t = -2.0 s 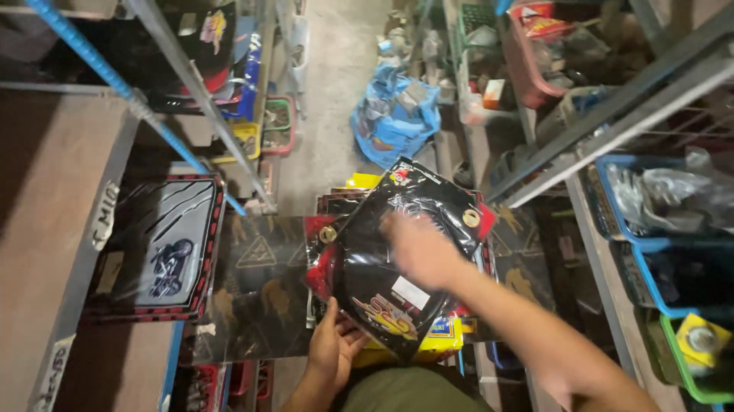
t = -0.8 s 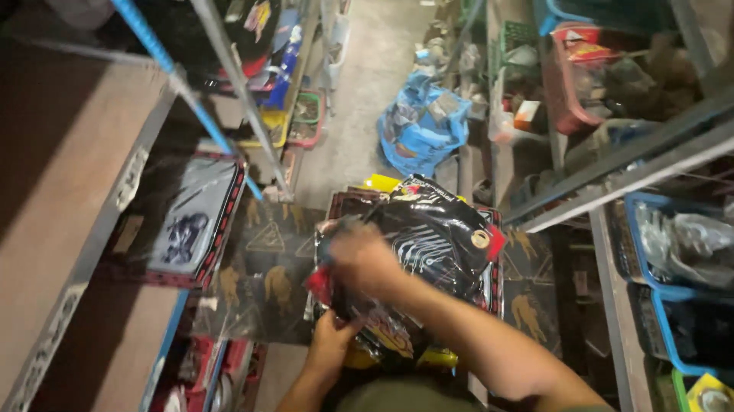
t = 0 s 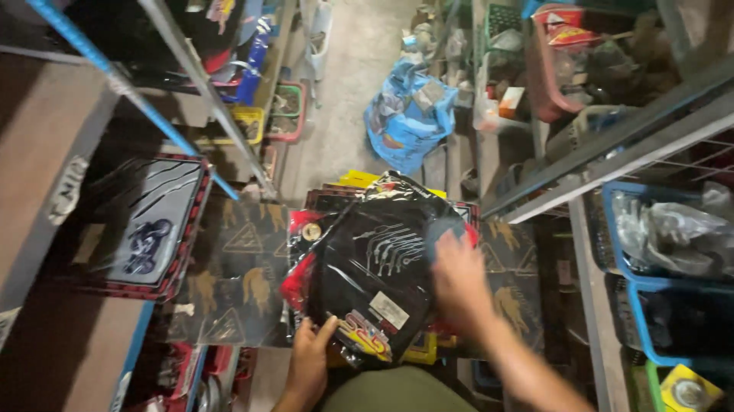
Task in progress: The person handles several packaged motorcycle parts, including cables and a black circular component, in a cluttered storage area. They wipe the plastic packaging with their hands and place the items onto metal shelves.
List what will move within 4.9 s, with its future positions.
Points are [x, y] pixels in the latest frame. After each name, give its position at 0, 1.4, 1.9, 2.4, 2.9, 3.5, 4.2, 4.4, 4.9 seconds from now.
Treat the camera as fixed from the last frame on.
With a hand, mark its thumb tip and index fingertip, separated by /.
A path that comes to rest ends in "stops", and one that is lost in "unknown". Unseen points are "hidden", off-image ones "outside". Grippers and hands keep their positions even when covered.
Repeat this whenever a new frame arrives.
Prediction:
black and red GRS cable packet: [376, 269] [357, 212] [325, 289] [192, 233] [203, 219] [194, 211] stops
left hand: [332, 323]/[337, 316] [300, 317]/[274, 287] [321, 382]/[297, 338] [164, 285]/[157, 285] [194, 268]/[199, 265] [192, 260]/[207, 278] [204, 265]/[208, 280] [202, 262]/[180, 273] [207, 260]/[183, 262]
right hand: [435, 267]/[437, 239] [445, 306]/[442, 284] [386, 260]/[372, 250] [245, 182]/[215, 171] [230, 159]/[231, 158] [234, 150]/[234, 151] [242, 148]/[250, 154] [248, 150]/[252, 155] [237, 152]/[239, 149]

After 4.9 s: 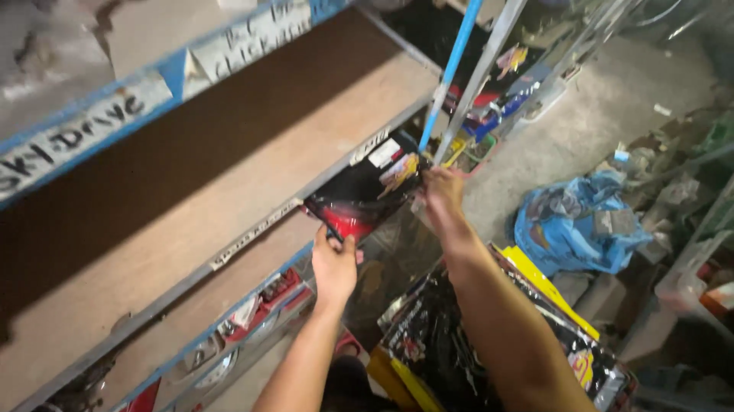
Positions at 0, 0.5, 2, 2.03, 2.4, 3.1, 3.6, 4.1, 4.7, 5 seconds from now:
black and red GRS cable packet: [361, 187] [351, 164] stops
black and red GRS cable packet: [464, 338] [466, 330] [472, 341] [471, 343] [478, 345] [493, 354] [487, 342] [472, 336] [479, 340] [498, 348]
small blue-grey wiping cloth: hidden hidden [505, 305] [537, 311] [443, 291] [457, 309] [467, 323] [478, 285] [573, 368] outside
left hand: [349, 236]/[329, 221] [413, 300]/[399, 271] [431, 273]/[449, 291] [432, 273]/[449, 292] [432, 273]/[448, 289] [440, 279]/[454, 296] [459, 305]/[453, 258] [437, 345]/[444, 298] [458, 352]/[460, 301] [483, 361]/[491, 313]
right hand: [426, 167]/[428, 166] [496, 305]/[501, 287] [503, 327]/[512, 303] [519, 330]/[536, 311] [424, 308]/[438, 293] [438, 333]/[448, 315] [447, 348]/[465, 329] [472, 297]/[493, 282] [543, 376]/[567, 364] outside

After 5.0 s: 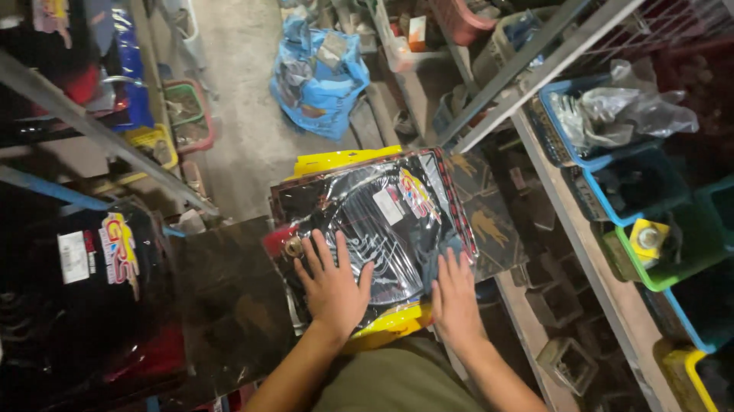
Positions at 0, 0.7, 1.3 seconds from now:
black and red GRS cable packet: [369, 243] [379, 227] [362, 227]
small blue-grey wiping cloth: [450, 252] [415, 199] [279, 266]
left hand: [372, 266]/[336, 234] [360, 261]/[326, 238] [298, 290]/[278, 283]
right hand: [432, 283]/[440, 255] [409, 227]/[405, 204] [299, 274]/[279, 253]

